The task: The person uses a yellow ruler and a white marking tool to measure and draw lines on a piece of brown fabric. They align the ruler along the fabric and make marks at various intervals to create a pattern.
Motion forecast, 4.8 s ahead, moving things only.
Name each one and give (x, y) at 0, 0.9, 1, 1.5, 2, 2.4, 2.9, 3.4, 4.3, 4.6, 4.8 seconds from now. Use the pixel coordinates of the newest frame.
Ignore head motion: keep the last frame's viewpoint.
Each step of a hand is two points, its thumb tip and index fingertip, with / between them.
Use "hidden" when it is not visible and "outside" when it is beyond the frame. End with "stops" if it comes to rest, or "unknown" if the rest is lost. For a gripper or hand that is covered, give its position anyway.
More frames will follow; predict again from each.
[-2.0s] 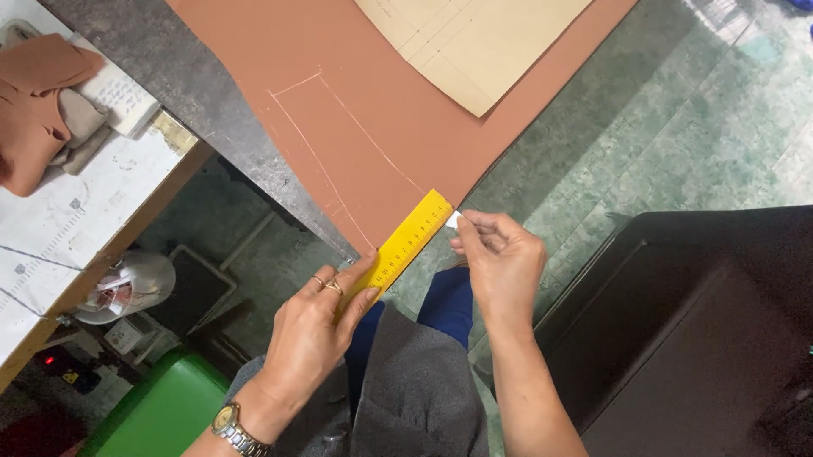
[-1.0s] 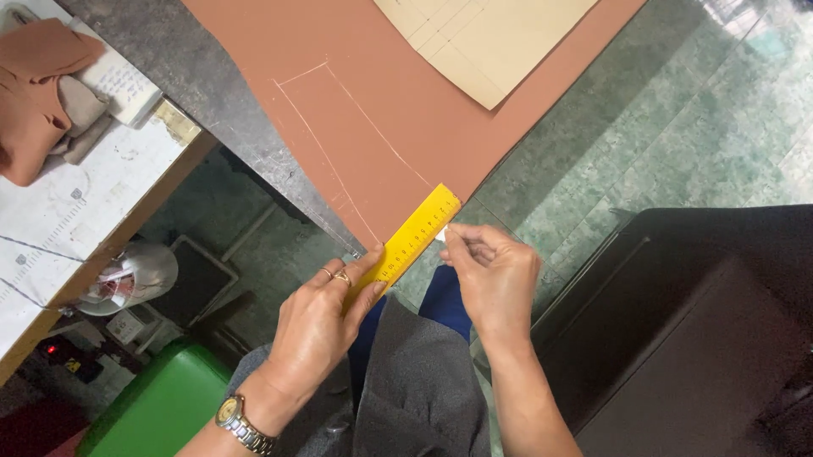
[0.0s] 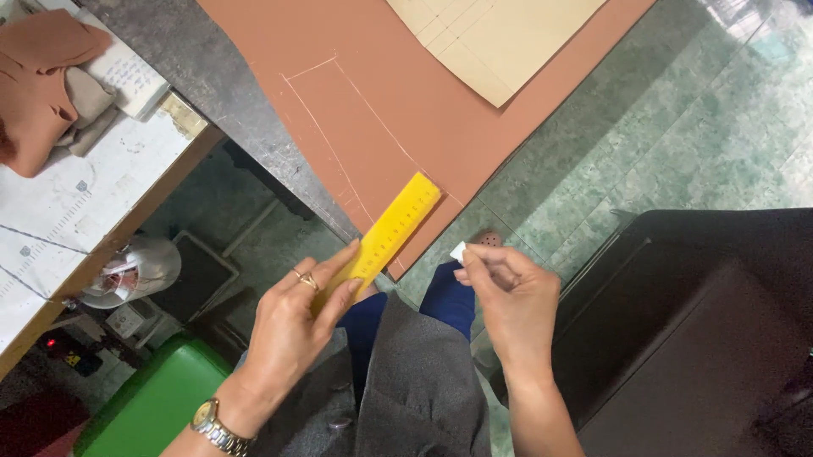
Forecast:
long yellow ruler: (389, 231) (396, 259) (396, 259) (397, 258) (398, 258) (397, 258) (359, 226) (413, 217) (419, 224) stops
white tailor's chalk: (459, 253) (439, 247) (438, 247) (432, 250) (428, 256) (410, 276) (436, 275) (538, 163) (507, 153) (500, 159) (495, 167)
left hand: (357, 288)/(353, 243) (359, 311)/(361, 270) (358, 311)/(361, 269) (359, 308)/(362, 270) (358, 309)/(363, 270) (360, 309)/(363, 270) (328, 281)/(325, 239) (371, 261)/(379, 226) (378, 267)/(385, 233) stops
right hand: (465, 254)/(463, 250) (444, 251)/(442, 245) (445, 251)/(443, 245) (440, 252)/(436, 248) (432, 258)/(428, 254) (415, 277)/(411, 281) (442, 281)/(442, 274) (541, 169)/(544, 165) (513, 156)/(510, 146) (505, 162)/(504, 152) (499, 169)/(501, 160)

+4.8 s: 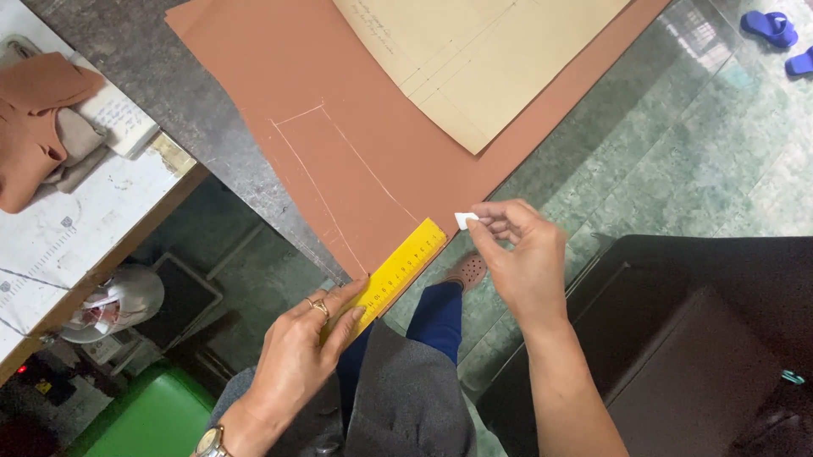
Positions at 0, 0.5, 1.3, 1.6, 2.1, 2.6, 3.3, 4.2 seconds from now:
long yellow ruler: (395, 270) (397, 271) (377, 254) (387, 263) (388, 263) (386, 264) (385, 261) (375, 251)
white tailor's chalk: (465, 220) (454, 233) (465, 223) (451, 216) (447, 217) (443, 220) (447, 231) (441, 200)
left hand: (356, 314)/(364, 279) (358, 317)/(365, 283) (338, 300)/(342, 266) (346, 305)/(354, 273) (346, 306)/(353, 274) (345, 308)/(354, 277) (345, 306)/(354, 278) (333, 297)/(341, 265)
right hand: (469, 222)/(470, 213) (457, 235)/(453, 226) (467, 225)/(466, 218) (454, 216)/(452, 212) (448, 221)/(449, 213) (446, 221)/(445, 215) (448, 230)/(451, 233) (441, 210)/(437, 191)

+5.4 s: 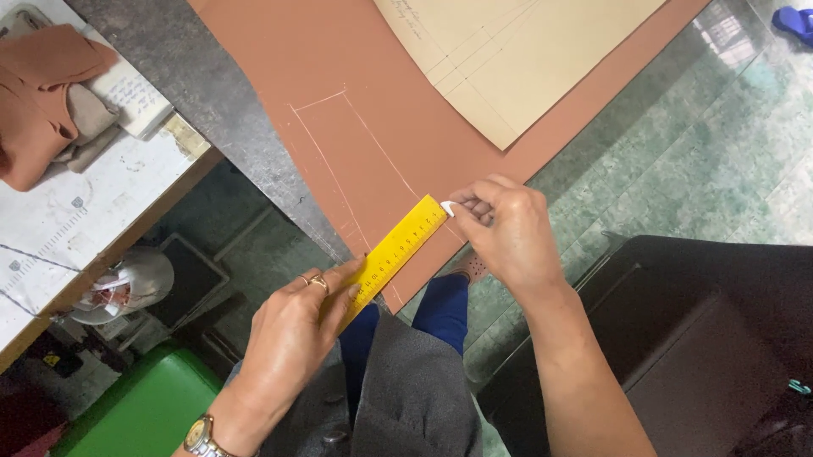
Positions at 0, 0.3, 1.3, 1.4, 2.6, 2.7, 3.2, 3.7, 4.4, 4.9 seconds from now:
long yellow ruler: (395, 249) (383, 238) (379, 233) (378, 234) (377, 234) (365, 222) (363, 220) stops
white tailor's chalk: (447, 207) (466, 217) (449, 193) (448, 193) (445, 205) (453, 201) (446, 186) (438, 185) (423, 184) (437, 201)
left hand: (350, 295)/(360, 263) (337, 285)/(347, 255) (337, 278)/(344, 245) (336, 277)/(344, 247) (338, 280)/(343, 246) (322, 274)/(327, 239) (320, 261)/(331, 235) (322, 262)/(334, 238) (317, 261)/(331, 239) (309, 262)/(324, 238)
right hand: (453, 208)/(452, 203) (468, 215)/(471, 219) (456, 193)/(453, 192) (456, 192)/(453, 192) (455, 202)/(460, 215) (457, 200)/(464, 209) (461, 192)/(455, 181) (450, 188)/(446, 177) (434, 187)/(432, 176) (449, 203)/(442, 196)

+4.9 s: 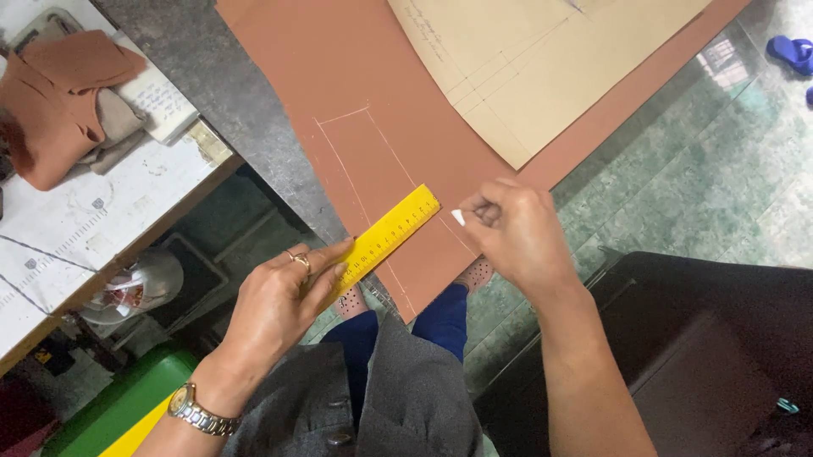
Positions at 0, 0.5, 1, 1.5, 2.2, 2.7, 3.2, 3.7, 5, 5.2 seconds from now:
long yellow ruler: (382, 236) (358, 208) (368, 219) (372, 226) (373, 225) (373, 224) (372, 221) (361, 208) stops
white tailor's chalk: (459, 217) (475, 187) (459, 176) (449, 181) (439, 187) (434, 191) (446, 200) (441, 178) (420, 176) (427, 184)
left hand: (334, 272)/(349, 249) (320, 243)/(329, 222) (332, 254)/(342, 233) (340, 259)/(347, 235) (340, 261)/(348, 239) (339, 259)/(347, 238) (333, 253)/(343, 233) (320, 238)/(330, 218) (328, 242)/(334, 229) (326, 241)/(335, 225)
right hand: (470, 219)/(464, 213) (476, 196)/(476, 177) (468, 183)/(468, 174) (458, 191)/(457, 179) (448, 193)/(444, 182) (447, 197)/(442, 184) (456, 206)/(453, 195) (453, 185)/(449, 174) (428, 179)/(429, 173) (435, 186)/(434, 183)

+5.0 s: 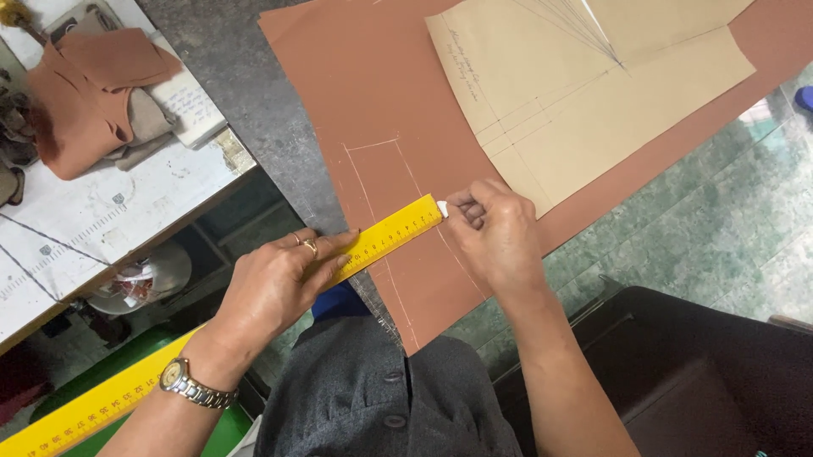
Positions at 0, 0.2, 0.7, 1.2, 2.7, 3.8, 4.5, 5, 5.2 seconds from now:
long yellow ruler: (379, 237) (379, 236) (368, 209) (366, 210) (353, 188) (353, 185) (342, 159) stops
white tailor's chalk: (442, 208) (448, 217) (459, 191) (441, 188) (448, 174) (420, 162) (424, 143) (413, 139) (408, 137)
left hand: (345, 265)/(351, 251) (343, 263)/(352, 247) (327, 231)/(341, 210) (328, 230)/(339, 213) (309, 207)/(324, 190) (312, 208)/(326, 192) (295, 179)/(309, 163) stops
right hand: (450, 212)/(451, 206) (455, 219)/(455, 217) (471, 196)/(472, 189) (455, 191)/(451, 183) (462, 180)/(458, 171) (433, 165)/(427, 160) (438, 145)/(435, 138) (430, 142)/(424, 133) (424, 141)/(419, 130)

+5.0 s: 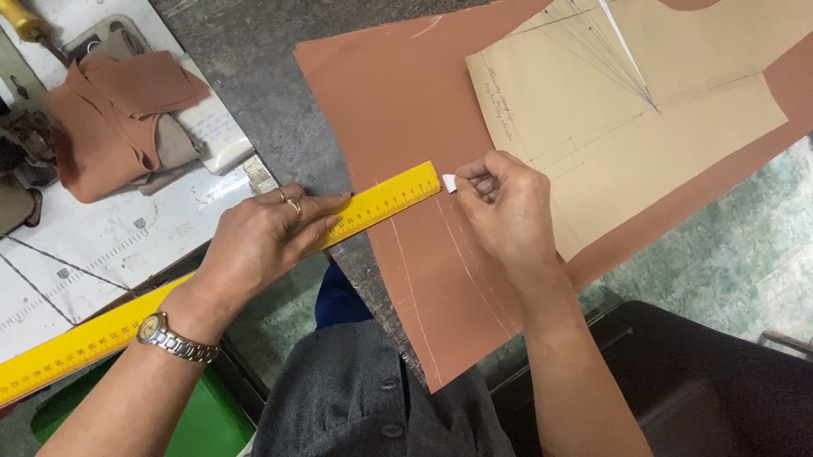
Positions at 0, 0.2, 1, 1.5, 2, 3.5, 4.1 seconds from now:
long yellow ruler: (376, 202) (375, 201) (368, 185) (368, 181) (369, 181) (291, 155) (270, 249)
white tailor's chalk: (448, 183) (443, 179) (456, 169) (447, 162) (438, 160) (476, 263) (430, 168)
left hand: (331, 219)/(344, 204) (332, 220)/(347, 205) (321, 203)/(336, 188) (321, 198)/(337, 183) (320, 197)/(337, 185) (178, 105)/(182, 119) (413, 270)/(420, 219)
right hand: (466, 186)/(461, 177) (459, 184)/(455, 174) (471, 173)/(468, 164) (460, 166)/(456, 158) (453, 165)/(447, 156) (482, 263)/(479, 263) (444, 176)/(438, 163)

